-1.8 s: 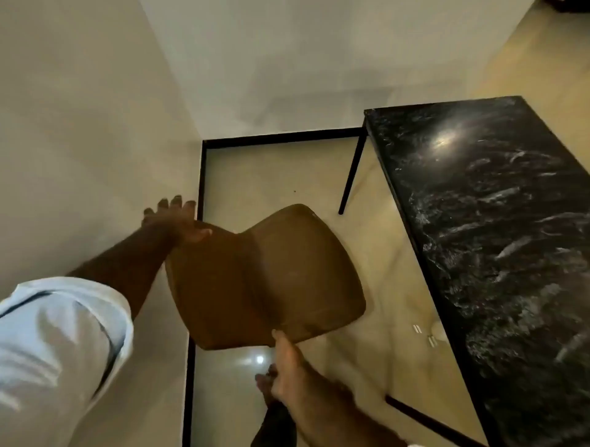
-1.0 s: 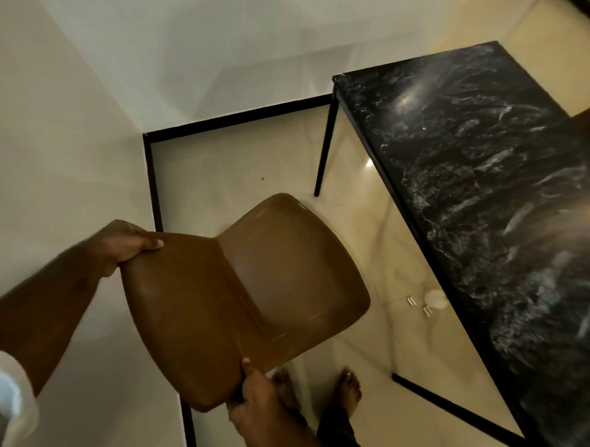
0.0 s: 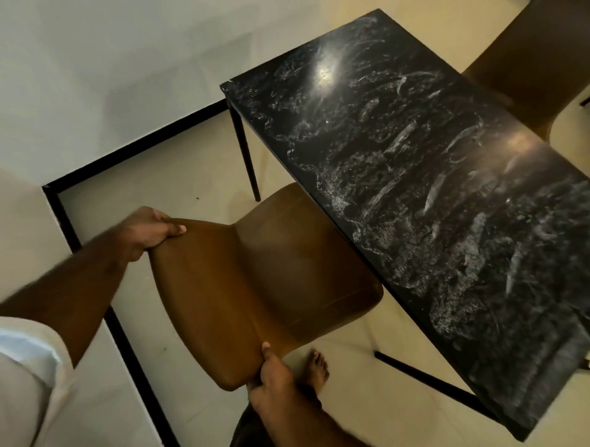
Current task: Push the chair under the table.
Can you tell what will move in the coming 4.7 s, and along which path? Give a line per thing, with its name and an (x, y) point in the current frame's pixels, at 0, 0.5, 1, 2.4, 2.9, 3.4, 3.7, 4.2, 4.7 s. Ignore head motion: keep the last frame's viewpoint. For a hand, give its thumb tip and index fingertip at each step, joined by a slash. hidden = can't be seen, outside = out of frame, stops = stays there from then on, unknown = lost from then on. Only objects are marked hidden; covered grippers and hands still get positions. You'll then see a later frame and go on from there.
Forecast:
brown chair: (258, 286) (251, 293) (254, 294) (359, 266) stops
left hand: (186, 229)/(180, 229) (175, 242)/(170, 241) (176, 243)/(172, 243) (420, 292)/(395, 219) outside outside outside outside outside
right hand: (262, 346)/(271, 355) (253, 357)/(261, 366) (262, 357)/(269, 365) (483, 398)/(498, 358) outside outside outside outside outside

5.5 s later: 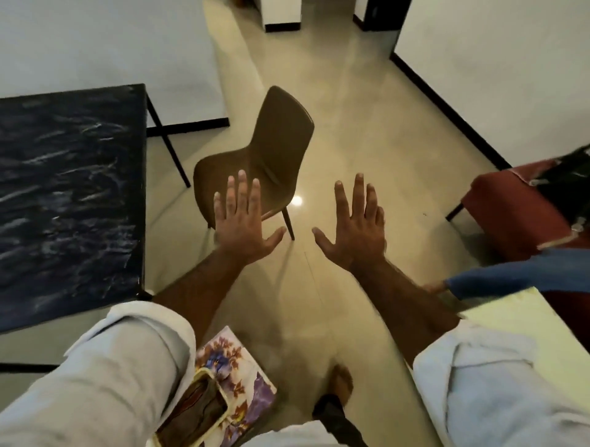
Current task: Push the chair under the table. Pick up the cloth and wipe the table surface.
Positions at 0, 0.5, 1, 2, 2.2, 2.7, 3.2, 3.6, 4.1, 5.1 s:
brown chair: (263, 166) (263, 166) (263, 166) (269, 163) (267, 161) (235, 170) (208, 176) stops
left hand: (284, 228)/(252, 180) (284, 155)/(247, 117) (273, 103)/(235, 85) (285, 153)/(291, 162) (288, 156)/(293, 161) (252, 175)/(255, 181) (218, 187)/(220, 193) (212, 189)/(214, 195) (214, 188)/(216, 193) (187, 135)/(150, 149)
right hand: (314, 228)/(342, 185) (303, 146)/(318, 108) (273, 91)/(282, 59) (262, 114)/(265, 108) (263, 114)/(266, 110) (236, 119)/(238, 116) (209, 125)/(212, 122) (204, 127)/(206, 124) (205, 127)/(208, 125) (194, 116)/(186, 98)

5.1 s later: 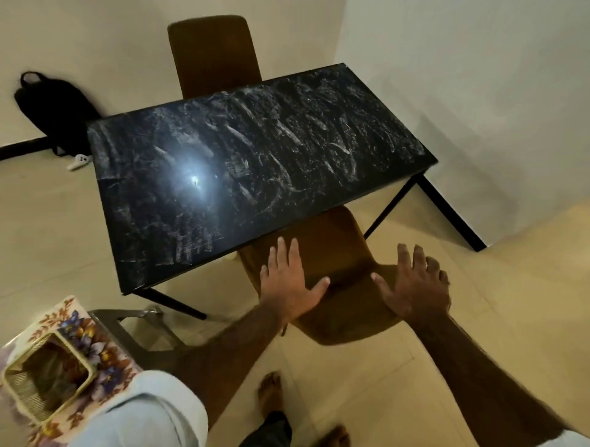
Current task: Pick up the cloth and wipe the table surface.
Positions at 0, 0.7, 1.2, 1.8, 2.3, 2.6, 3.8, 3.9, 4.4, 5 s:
left hand: (329, 278)/(292, 237) (178, 316)/(119, 220) outside outside outside outside (43, 129)/(84, 72) (36, 154)/(84, 107) outside (46, 355)/(35, 392)
right hand: (372, 272)/(405, 244) (226, 318)/(307, 249) outside outside outside outside outside outside outside (32, 358)/(19, 382)

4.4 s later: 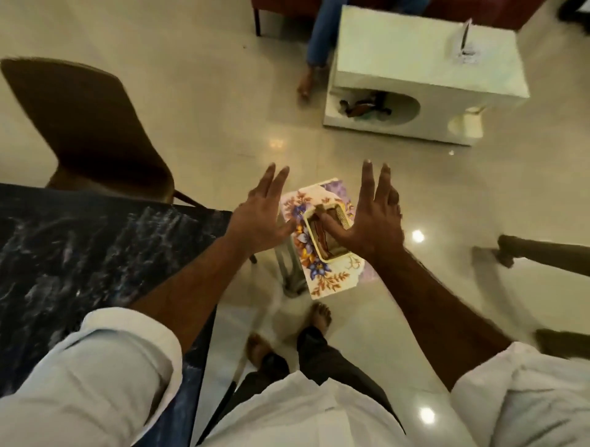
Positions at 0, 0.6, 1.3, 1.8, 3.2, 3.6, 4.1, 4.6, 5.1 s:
tan cloth with red stripe: (327, 234) (328, 228) (329, 233) (284, 204) (178, 289) (183, 225) (189, 236) (152, 268) (130, 240)
left hand: (298, 220)/(281, 167) (316, 231)/(328, 213) (324, 224)/(328, 214) (267, 201)/(255, 181) (131, 343)/(97, 347) (134, 341)/(96, 348) (132, 343)/(96, 348) (134, 341)/(97, 343) (102, 357)/(62, 365)
right hand: (321, 216)/(370, 162) (324, 232)/(340, 229) (327, 229)/(336, 232) (287, 201)/(283, 192) (176, 300)/(148, 307) (163, 245)/(150, 224) (175, 269)/(162, 240) (134, 308)/(119, 281) (106, 280)/(97, 250)

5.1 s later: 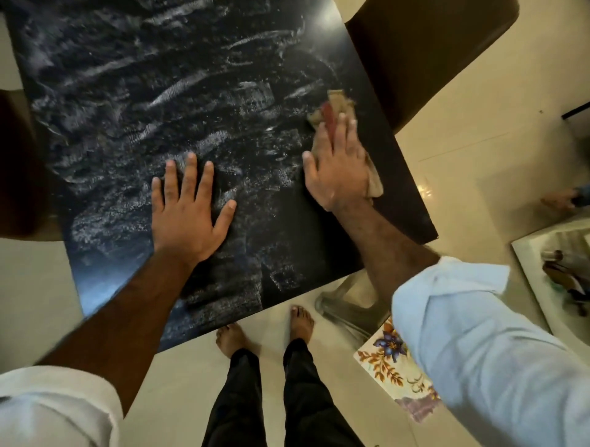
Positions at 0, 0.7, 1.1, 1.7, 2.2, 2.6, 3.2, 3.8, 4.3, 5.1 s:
tan cloth with red stripe: (343, 143) (276, 186) (308, 227) (243, 261) (155, 294) (220, 263) (191, 251) (169, 228) (145, 216) (73, 197)
left hand: (230, 199)/(203, 162) (188, 215)/(176, 180) (176, 212)/(172, 178) (159, 216)/(160, 182) (131, 216)/(133, 180) (131, 217)/(136, 181) (110, 201)/(129, 177) (92, 194)/(114, 173) (174, 243)/(173, 198) (102, 193)/(69, 161)
right hand: (306, 151)/(328, 121) (241, 193)/(264, 162) (279, 239)/(301, 206) (219, 281)/(237, 241) (105, 299)/(152, 268) (193, 251)/(237, 240) (163, 245)/(203, 221) (145, 225)/(179, 198) (239, 207)/(264, 184) (246, 210)/(265, 183)

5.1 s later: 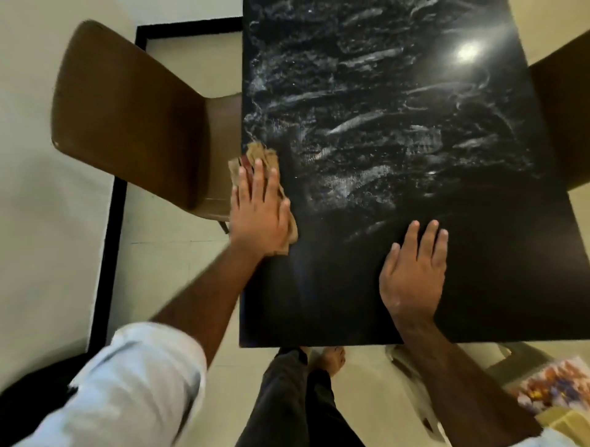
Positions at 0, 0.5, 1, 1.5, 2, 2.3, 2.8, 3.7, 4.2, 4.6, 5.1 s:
tan cloth with red stripe: (262, 196) (296, 235) (332, 200) (354, 140) (399, 160) (407, 176) (409, 220) (476, 166) (513, 218) (548, 178) (540, 160)
left hand: (284, 198)/(267, 167) (324, 246)/(309, 207) (357, 213)/(345, 177) (379, 147)/(364, 118) (422, 167)/(416, 135) (429, 191)/(422, 156) (338, 177)/(328, 151) (415, 184)/(405, 153) (424, 173)/(411, 144) stops
right hand: (399, 245)/(422, 225) (398, 245)/(422, 225) (405, 247)/(429, 227) (416, 256)/(437, 232) (436, 255)/(446, 234) (444, 252)/(450, 232) (377, 217)/(401, 183) (454, 163)/(469, 137) (492, 216)/(503, 183) (528, 178)/(538, 147) (520, 158)/(525, 130)

